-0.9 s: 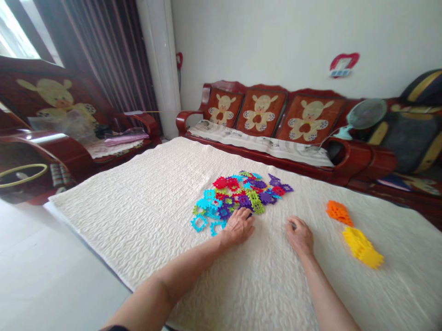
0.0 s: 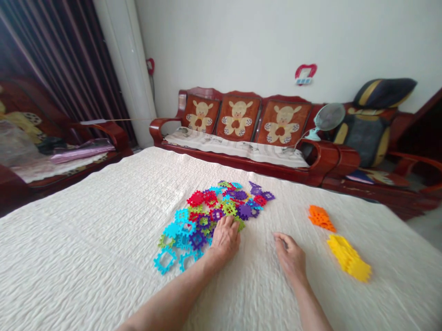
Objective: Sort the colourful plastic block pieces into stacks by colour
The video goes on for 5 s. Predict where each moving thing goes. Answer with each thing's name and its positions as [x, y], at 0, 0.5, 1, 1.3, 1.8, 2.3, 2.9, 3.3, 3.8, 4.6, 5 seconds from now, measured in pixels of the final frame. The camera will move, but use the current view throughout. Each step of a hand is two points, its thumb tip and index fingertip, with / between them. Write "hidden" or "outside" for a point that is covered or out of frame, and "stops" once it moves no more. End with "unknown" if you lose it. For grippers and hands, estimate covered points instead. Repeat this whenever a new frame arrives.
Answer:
solid red square block: [195, 199] [195, 199] [195, 199] [195, 199] [195, 199] [195, 199] [195, 199] [201, 194] [202, 191] [279, 251] [279, 251]
left hand: [236, 232]/[240, 227] [236, 228]/[233, 214] [236, 228]/[235, 222] [232, 220]/[233, 222] [189, 206]/[188, 205] [192, 205]/[195, 204] [194, 202]/[191, 195] [205, 200]/[197, 187] [207, 196]/[203, 186] [218, 199]/[222, 190] [217, 201]/[220, 193]
right hand: [278, 237]/[274, 235] [278, 238]/[274, 235] [278, 238]/[274, 235] [277, 239]/[274, 234] [278, 239]/[274, 234] [278, 238]/[274, 235] [278, 238]/[274, 235] [278, 238]/[274, 235] [278, 237]/[273, 234] [291, 234]/[288, 229] [289, 234]/[287, 230]

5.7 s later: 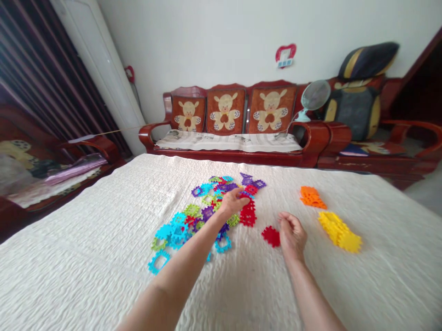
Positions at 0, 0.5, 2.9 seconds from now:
red square frame block: [247, 200] [262, 212] [262, 212]
left hand: [244, 200]/[242, 190] [190, 217]/[193, 212] [210, 212]/[207, 210]
right hand: [283, 219]/[281, 214] [279, 219]/[277, 215] [278, 251]/[275, 242]

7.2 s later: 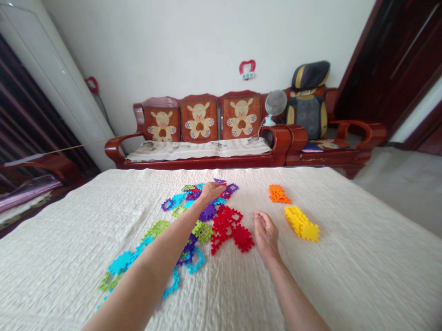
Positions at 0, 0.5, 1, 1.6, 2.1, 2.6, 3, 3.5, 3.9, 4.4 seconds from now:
left hand: [224, 186]/[222, 190] [222, 192]/[220, 191] [219, 189]/[214, 188] [214, 190]/[216, 190] [197, 188]/[197, 183] [179, 207]/[180, 204] [188, 195]/[188, 192] [183, 200]/[185, 197] [185, 190]/[187, 188] [195, 189]/[197, 181]

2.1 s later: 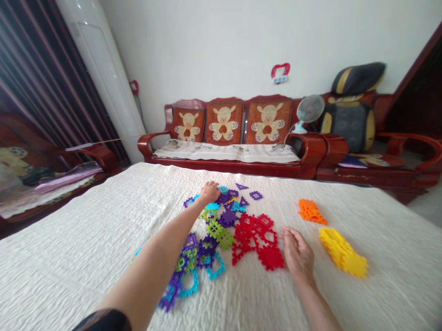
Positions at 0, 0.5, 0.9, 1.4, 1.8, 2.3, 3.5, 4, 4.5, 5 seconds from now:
left hand: [219, 191]/[219, 186] [200, 207]/[201, 205] [210, 197]/[210, 194] [204, 201]/[205, 198] [208, 191]/[210, 190] [217, 191]/[219, 184] [238, 207]/[242, 197] [236, 220]/[245, 210] [233, 217]/[242, 209] [231, 218]/[234, 208]
right hand: [286, 231]/[282, 228] [285, 231]/[281, 229] [284, 231]/[281, 229] [284, 231]/[280, 230] [284, 231]/[280, 229] [281, 233]/[278, 228] [278, 233]/[275, 227] stops

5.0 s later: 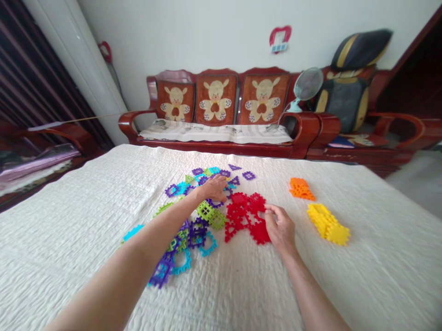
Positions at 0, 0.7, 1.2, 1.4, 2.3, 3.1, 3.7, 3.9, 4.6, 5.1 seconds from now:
solid red toothed block: hidden hidden hidden hidden [255, 202] [247, 210] [249, 202] [266, 186] [275, 183] [275, 180]
left hand: [224, 198]/[226, 189] [209, 239]/[217, 212] [218, 214]/[225, 203] [226, 205]/[231, 197] [244, 194]/[248, 190] [237, 186]/[242, 185] stops
right hand: [269, 211]/[265, 207] [270, 212]/[265, 206] [269, 212]/[264, 206] [275, 212]/[273, 203] [260, 197]/[258, 192] [247, 219]/[243, 200] [252, 201]/[243, 195] [271, 193]/[262, 183] [275, 188]/[270, 181] [276, 182]/[272, 175]

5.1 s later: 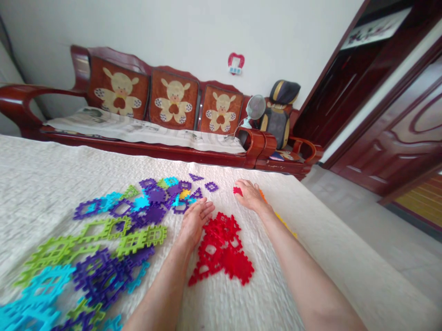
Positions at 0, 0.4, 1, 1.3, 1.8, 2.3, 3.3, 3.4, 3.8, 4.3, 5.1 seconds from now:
red toothed block with holes: hidden [224, 221] [229, 205] [228, 208] [241, 189] [238, 190] [239, 195] [239, 195] [239, 195] [239, 195] hidden
red open toothed block: hidden hidden hidden hidden [226, 219] [226, 219] [228, 206] [223, 205] [219, 207] [220, 207] [239, 191]
right hand: [239, 193]/[234, 185] [230, 227]/[224, 207] [227, 213]/[222, 197] [229, 215]/[223, 199] [243, 194]/[238, 182] [240, 196]/[235, 190] [231, 214]/[223, 200] [231, 214]/[225, 205] [226, 214]/[221, 204] [225, 214]/[218, 204] [240, 195]/[237, 186]

